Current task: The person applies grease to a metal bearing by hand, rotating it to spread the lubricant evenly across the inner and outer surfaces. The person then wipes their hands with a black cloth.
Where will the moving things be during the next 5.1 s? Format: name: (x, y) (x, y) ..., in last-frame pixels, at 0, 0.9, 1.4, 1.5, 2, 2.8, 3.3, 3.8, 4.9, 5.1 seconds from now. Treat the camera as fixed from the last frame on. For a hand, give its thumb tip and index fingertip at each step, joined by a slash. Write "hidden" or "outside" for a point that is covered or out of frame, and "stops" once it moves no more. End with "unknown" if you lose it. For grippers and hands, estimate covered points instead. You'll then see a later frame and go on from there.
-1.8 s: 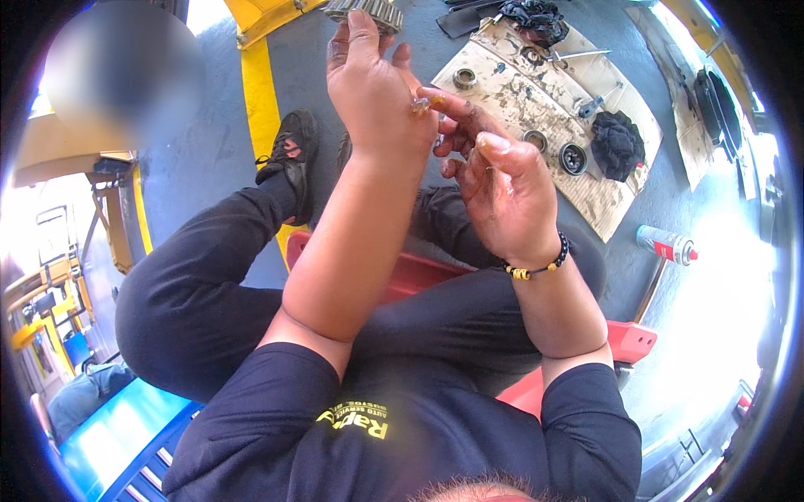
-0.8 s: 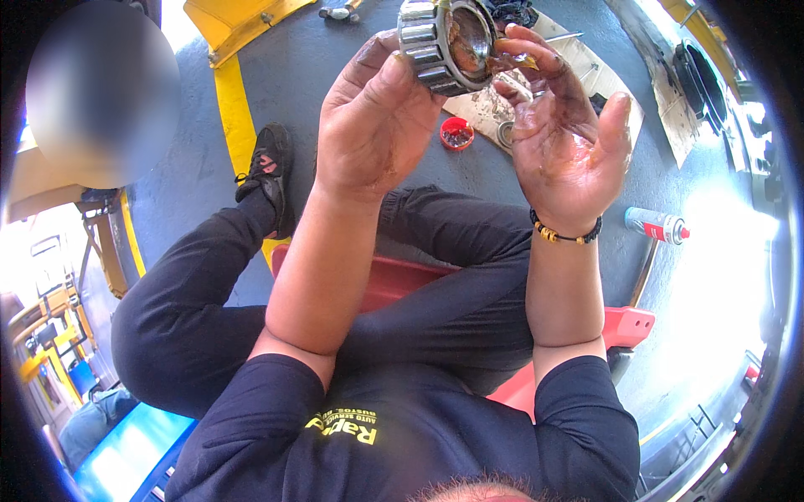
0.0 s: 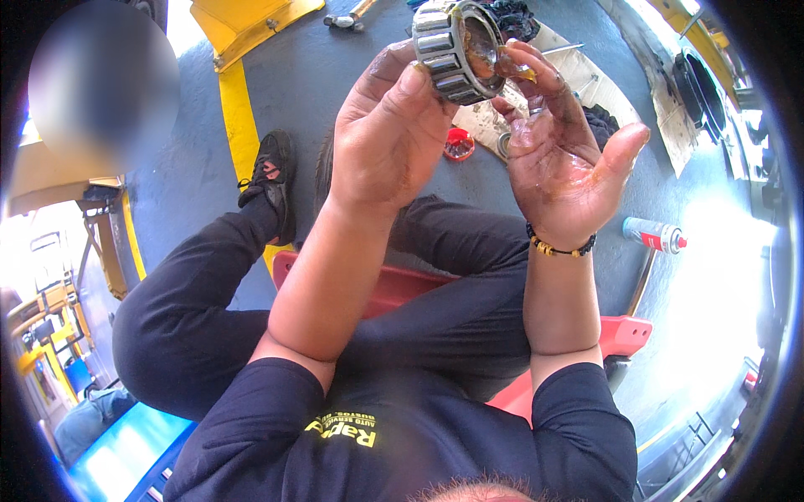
metal tapered roller bearing: (459, 51) (471, 64) (463, 49) (458, 46) (444, 73) (441, 60) (430, 49) (453, 58) (441, 51) (447, 55)
left hand: (400, 76)/(439, 28) (432, 96)/(448, 43) (435, 85)/(443, 32) (433, 89)/(431, 33) (409, 66)/(433, 40) (392, 48)/(434, 30) (384, 49)/(421, 30) (399, 68)/(426, 42) (384, 71)/(418, 41) (380, 57)/(411, 34)
right hand: (653, 135)/(531, 50) (672, 147)/(560, 48) (655, 168)/(534, 57) (663, 174)/(520, 55) (666, 153)/(563, 59) (575, 117)/(504, 66) (607, 169)/(479, 86) (630, 204)/(503, 77) (622, 185)/(469, 89) (662, 143)/(546, 64)

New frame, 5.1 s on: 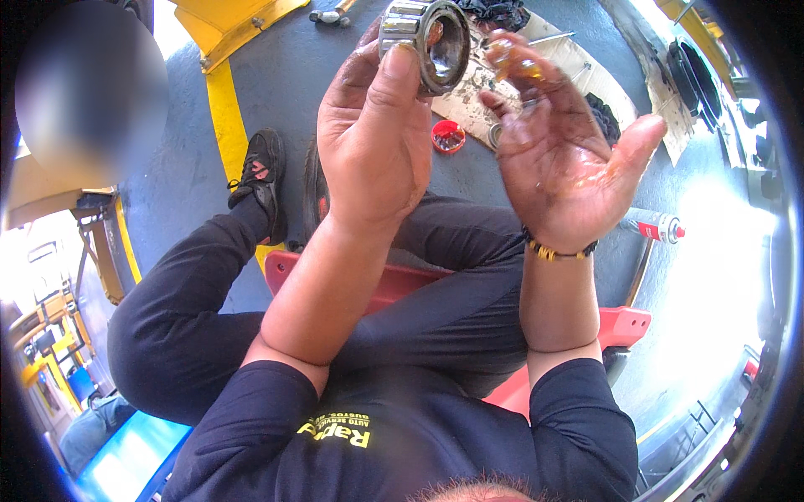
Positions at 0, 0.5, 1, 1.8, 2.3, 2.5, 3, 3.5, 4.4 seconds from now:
metal tapered roller bearing: (426, 45) (472, 96) (475, 100) (472, 99) (463, 94) (462, 93) (467, 93) (469, 101) (460, 99)
left hand: (355, 51)/(388, 25) (421, 49)/(472, 51) (418, 46)/(474, 52) (420, 44)/(473, 51) (414, 39)/(468, 43) (409, 39)/(459, 45) (420, 34)/(466, 46) (409, 36)/(471, 44) (410, 39)/(465, 51)
right hand: (660, 131)/(533, 50) (585, 95)/(534, 72) (615, 104)/(536, 73) (567, 92)/(547, 64) (693, 219)/(545, 105) (702, 201)/(552, 91) (707, 212)/(570, 73) (681, 217)/(546, 70) (685, 228)/(540, 99)

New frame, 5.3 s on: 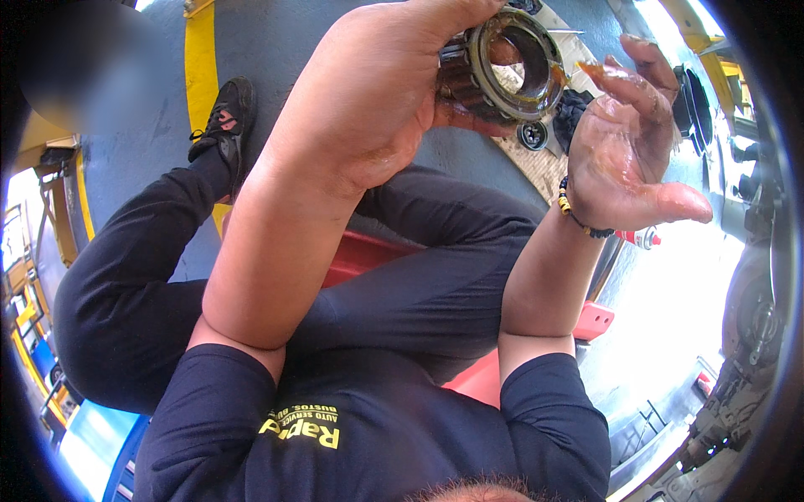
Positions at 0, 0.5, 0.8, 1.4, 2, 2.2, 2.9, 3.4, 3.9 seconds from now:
metal tapered roller bearing: (502, 65) (503, 66) (499, 52) (516, 70) (514, 75) (517, 76) (520, 92) (514, 92) (510, 79)
left hand: outside/(519, 17) outside/(518, 18) outside/(514, 10) outside/(532, 14) outside/(527, 9) outside/(542, 18) outside/(542, 42) outside/(537, 50) outside/(531, 32)
right hand: (693, 245)/(607, 74) (681, 256)/(581, 82) (709, 243)/(602, 71) (700, 208)/(601, 49) (657, 257)/(591, 65) (678, 288)/(614, 110) (681, 286)/(640, 96) (682, 272)/(617, 94) (662, 275)/(582, 83)

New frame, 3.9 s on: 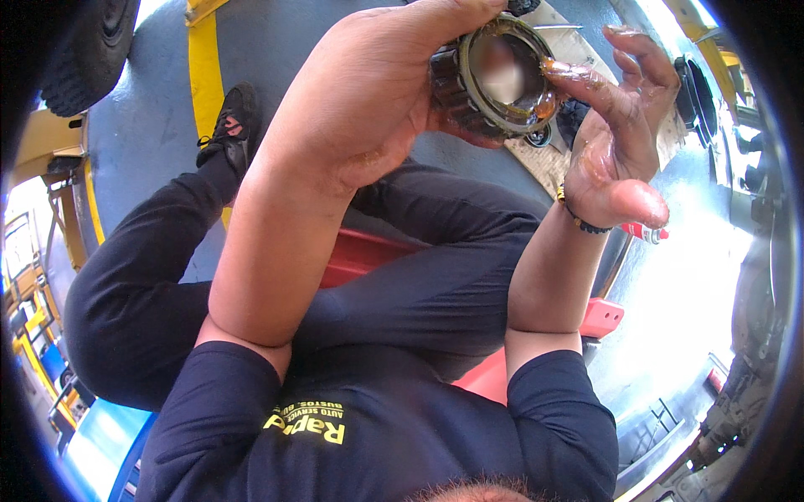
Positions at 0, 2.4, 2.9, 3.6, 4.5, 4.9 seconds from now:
metal tapered roller bearing: (498, 75) (467, 47) (466, 47) (466, 42) (458, 39) (460, 37)
left hand: outside/(516, 27) outside outside outside outside outside
right hand: (663, 263)/(569, 74) (656, 232)/(536, 49) (652, 260)/(554, 69) (594, 220)/(533, 48) (668, 251)/(547, 61) (608, 223)/(525, 29)

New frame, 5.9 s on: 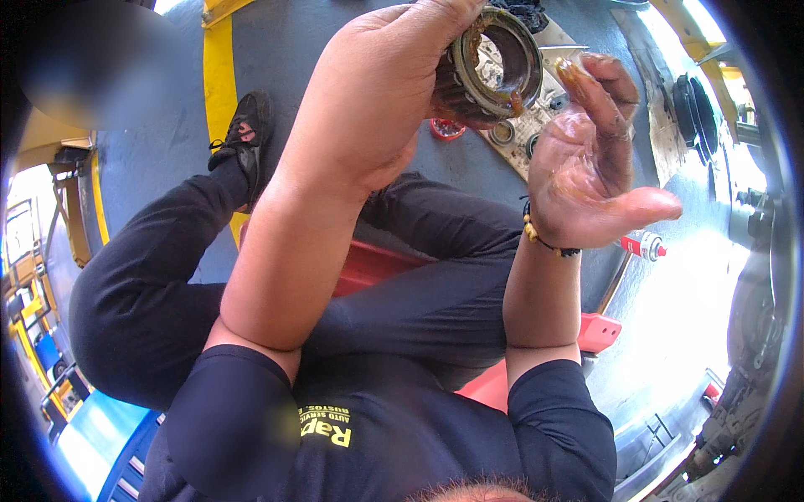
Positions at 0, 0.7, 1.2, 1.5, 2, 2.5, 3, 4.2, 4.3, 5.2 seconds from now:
metal tapered roller bearing: (490, 65) (483, 62) (486, 66) (485, 71) (473, 58) (477, 62) (479, 56) (483, 57) (471, 48) (492, 61)
left hand: outside/(499, 13) outside/(490, 12) outside/(493, 18) outside/(501, 17) outside/(480, 7) outside/(492, 10) outside outside outside outside/(494, 9)
right hand: (660, 240)/(569, 80) (595, 289)/(549, 93) (663, 246)/(551, 103) (647, 242)/(562, 73) (613, 292)/(532, 101) (578, 238)/(534, 86) (577, 241)/(535, 71) (553, 248)/(532, 71) (526, 256)/(519, 78) (648, 255)/(569, 62)

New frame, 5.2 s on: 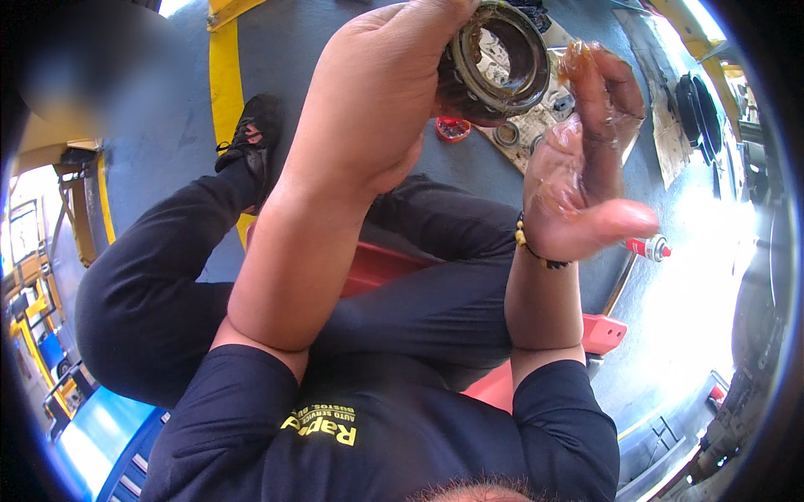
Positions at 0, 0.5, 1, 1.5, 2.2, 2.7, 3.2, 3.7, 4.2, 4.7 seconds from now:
metal tapered roller bearing: (494, 63) (475, 42) (482, 45) (492, 51) (489, 52) (496, 55) (490, 53) (487, 53) (494, 56) (479, 47)
left hand: outside/(495, 11) outside outside outside outside/(493, 10) outside outside/(499, 6) outside/(502, 7) (525, 38)/(492, 67) outside/(483, 0)
right hand: (651, 253)/(569, 62) (584, 281)/(553, 84) (590, 238)/(515, 66) (568, 233)/(541, 62) (565, 226)/(522, 77) (563, 215)/(546, 51) (554, 243)/(546, 71) (626, 276)/(551, 77) (594, 194)/(516, 88) (594, 233)/(528, 51)

